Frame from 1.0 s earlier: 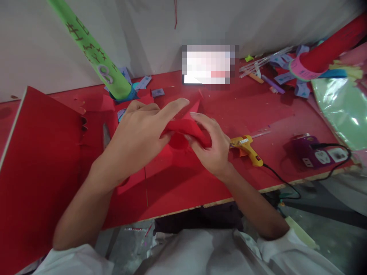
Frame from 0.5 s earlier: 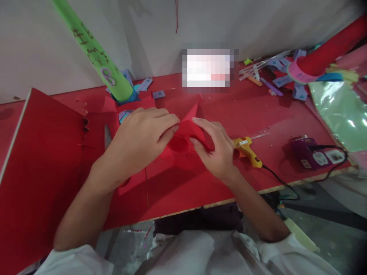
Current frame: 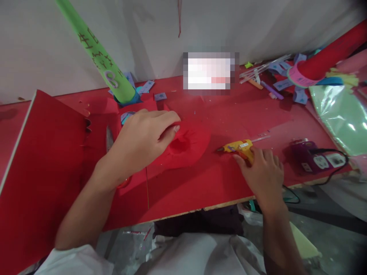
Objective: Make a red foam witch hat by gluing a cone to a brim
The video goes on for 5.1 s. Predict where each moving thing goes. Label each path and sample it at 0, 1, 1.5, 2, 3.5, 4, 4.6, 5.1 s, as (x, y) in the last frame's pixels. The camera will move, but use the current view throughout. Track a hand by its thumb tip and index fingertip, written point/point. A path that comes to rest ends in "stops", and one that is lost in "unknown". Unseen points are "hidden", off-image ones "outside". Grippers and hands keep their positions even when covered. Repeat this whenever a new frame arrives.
yellow hot glue gun: (243, 148) (228, 136) (230, 138) (231, 140) (232, 137) (240, 144) (244, 143) (244, 143)
left hand: (173, 126)/(175, 131) (177, 128)/(179, 133) (177, 128)/(178, 134) (177, 128)/(178, 133) (177, 127)/(178, 132) (176, 127)/(181, 130) (180, 128)/(184, 129) (180, 132)/(185, 134)
right hand: (237, 154)/(251, 150) (218, 145)/(233, 138) (222, 147)/(235, 141) (223, 149)/(235, 141) (218, 148)/(237, 140) (235, 151)/(244, 146) (207, 163)/(199, 158) (189, 161)/(182, 146)

